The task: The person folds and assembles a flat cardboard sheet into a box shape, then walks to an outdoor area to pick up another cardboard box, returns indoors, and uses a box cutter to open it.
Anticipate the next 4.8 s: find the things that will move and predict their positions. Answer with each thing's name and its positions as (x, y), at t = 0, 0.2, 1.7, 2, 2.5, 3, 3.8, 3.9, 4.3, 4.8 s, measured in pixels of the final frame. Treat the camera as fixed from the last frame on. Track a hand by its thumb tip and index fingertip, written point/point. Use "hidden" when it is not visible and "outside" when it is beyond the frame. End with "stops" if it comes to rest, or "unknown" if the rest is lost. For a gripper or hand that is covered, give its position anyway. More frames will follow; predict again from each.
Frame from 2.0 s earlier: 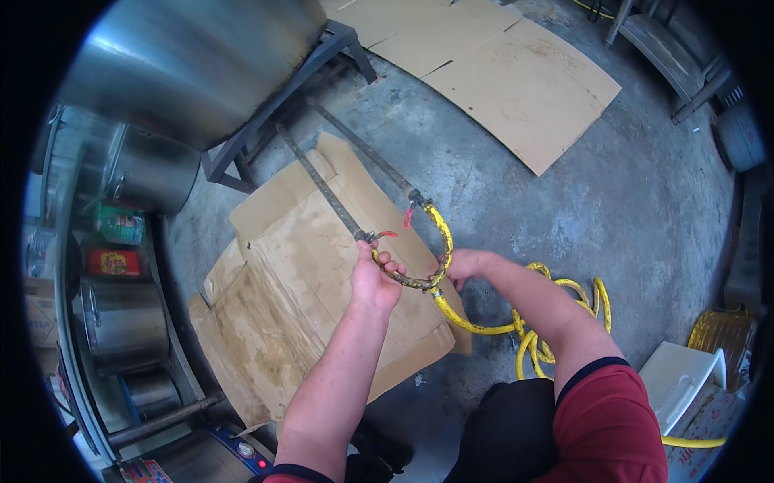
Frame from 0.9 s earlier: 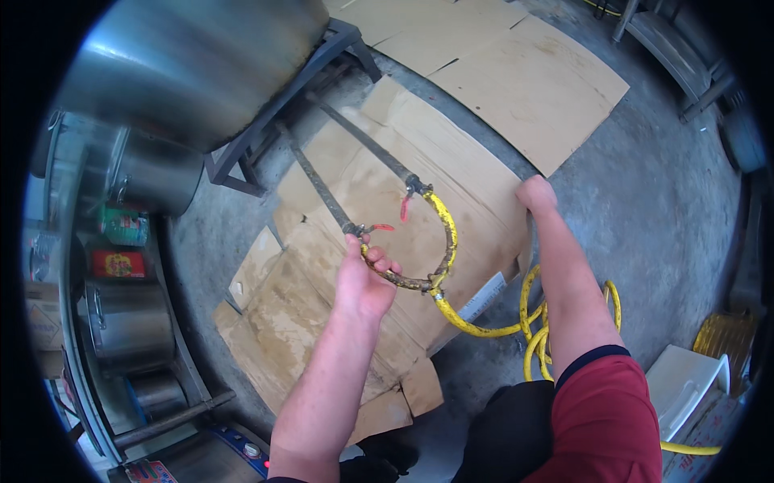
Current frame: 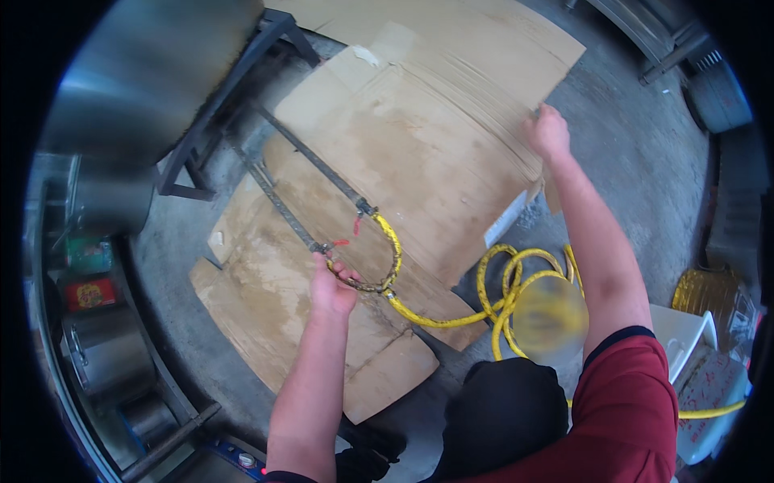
two-pronged gas burner with yellow hose: (341, 227) (341, 226) (346, 231) (345, 230) (338, 224) (330, 225) (329, 218) (334, 221) (350, 231) (355, 237)
left hand: (316, 253)/(330, 253) (319, 254)/(332, 255) (355, 269)/(362, 271) (347, 272)/(361, 273) (341, 279)/(355, 282) (339, 279)/(353, 283) (333, 273)/(347, 276) (341, 273)/(354, 276) (362, 277)/(368, 278) (365, 280)/(356, 287)
right hand: (523, 122)/(537, 114) (506, 218)/(496, 189) (467, 228)/(454, 200) (406, 200)/(395, 176) (378, 193)/(377, 164) (363, 165)/(363, 148) (342, 179)/(347, 177) (348, 187)/(352, 184) (366, 205)/(369, 204) (394, 223)/(392, 199)

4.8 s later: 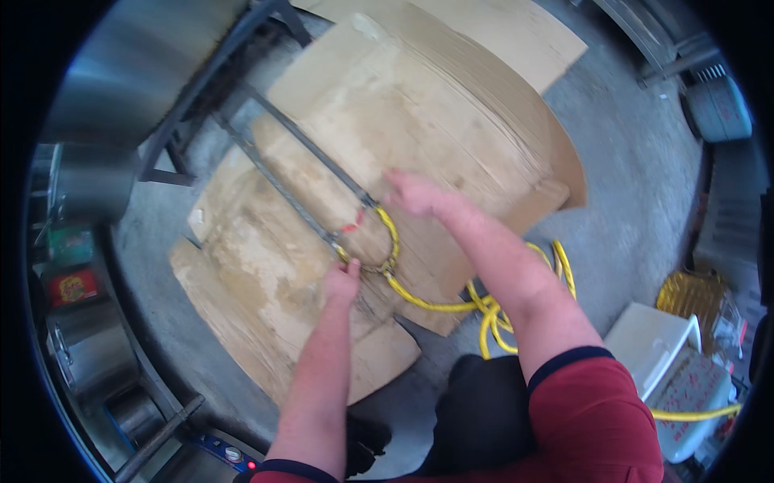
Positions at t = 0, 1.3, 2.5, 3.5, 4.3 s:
stained flattened cardboard sheet: (369, 193) (371, 212) (368, 188) (340, 209) (338, 199)
left hand: (356, 262)/(346, 269) (376, 382)/(378, 353) (383, 384)/(374, 348) (369, 368)/(378, 371) (356, 359)/(359, 359)
right hand: (390, 203)/(387, 180) (490, 301)/(498, 281) (466, 160)/(487, 132) (520, 242)/(516, 236) (505, 214)/(505, 209)

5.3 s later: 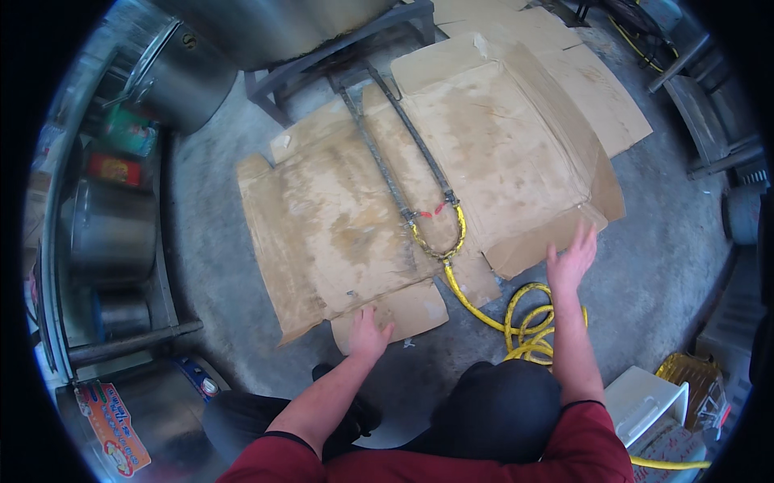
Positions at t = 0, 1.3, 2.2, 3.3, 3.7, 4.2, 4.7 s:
left hand: (394, 328)/(373, 312) (350, 342)/(329, 338) unknown
right hand: (551, 245)/(580, 223) (541, 207)/(566, 186) outside (682, 472)/(682, 458) (711, 421)/(702, 410) (746, 303)/(737, 299) (721, 190)/(718, 189)

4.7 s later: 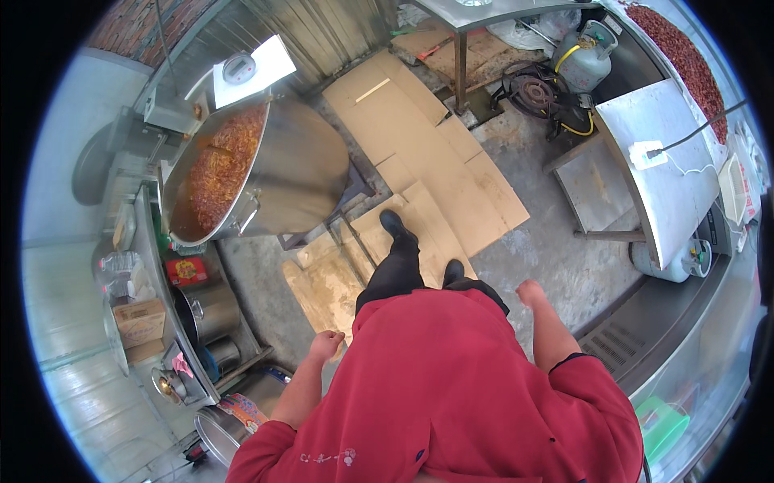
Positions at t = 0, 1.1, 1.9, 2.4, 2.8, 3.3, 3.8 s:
left hand: (343, 335)/(337, 341) (356, 344)/(354, 351) (377, 347)/(384, 354) (460, 329)/(473, 332) (500, 336)/(510, 336) (543, 348)/(549, 347) (494, 363)/(495, 366)
right hand: (519, 296)/(520, 293) (519, 272)/(523, 270) (456, 184)/(457, 183) (404, 148)/(407, 144) (415, 176)/(416, 168) (442, 191)/(447, 182) (446, 210)/(453, 203)

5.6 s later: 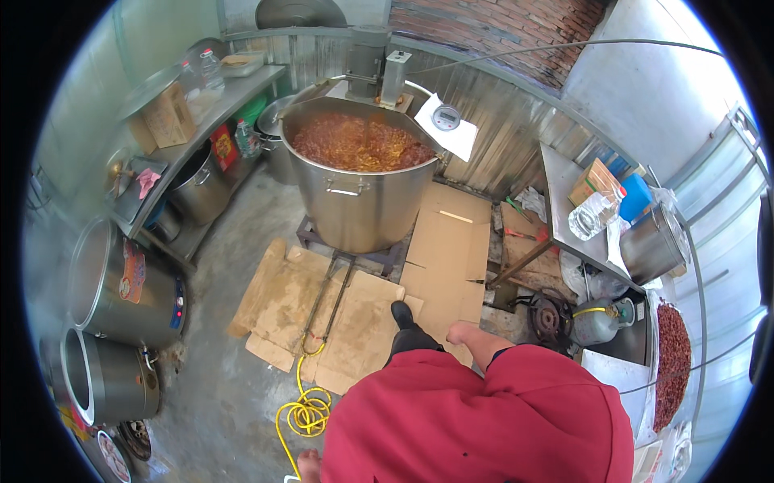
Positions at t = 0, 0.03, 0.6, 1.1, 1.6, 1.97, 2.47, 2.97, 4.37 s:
left hand: (317, 448)/(317, 452) (316, 446)/(316, 450) (366, 415)/(363, 418) (364, 441)/(366, 444) (351, 475)/(355, 476) (331, 464)/(336, 465) (233, 459)/(239, 460) (156, 449)/(160, 452) (130, 391)/(133, 387)
right hand: (446, 340)/(451, 337) (448, 339)/(453, 336) (464, 287)/(468, 288) (380, 284)/(382, 276) (340, 308)/(347, 303) (279, 316)/(279, 316) (221, 301)/(226, 301) (215, 369)/(219, 369) outside

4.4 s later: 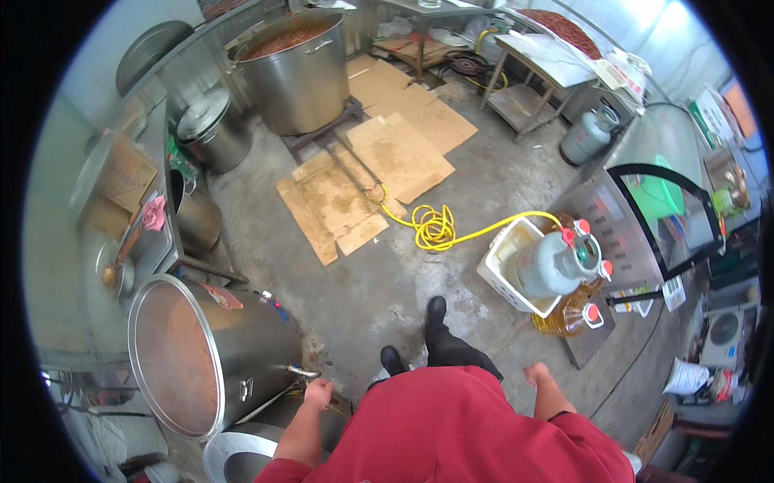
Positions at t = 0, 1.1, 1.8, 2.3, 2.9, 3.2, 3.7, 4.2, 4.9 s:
left hand: (333, 387)/(329, 385) (491, 398)/(486, 382) (583, 378)/(578, 368) (650, 347)/(645, 342) (654, 332)/(648, 329) (676, 283)/(672, 279) (687, 251)/(683, 249) (679, 247)/(674, 247) (681, 189)/(677, 189)
right hand: (523, 369)/(527, 374) (513, 476)/(511, 476) (575, 460)/(571, 463) (588, 446)/(585, 448) (685, 356)/(683, 358) (675, 358)/(672, 360) (687, 319)/(686, 319) (701, 262)/(700, 264) (693, 236)/(691, 238)

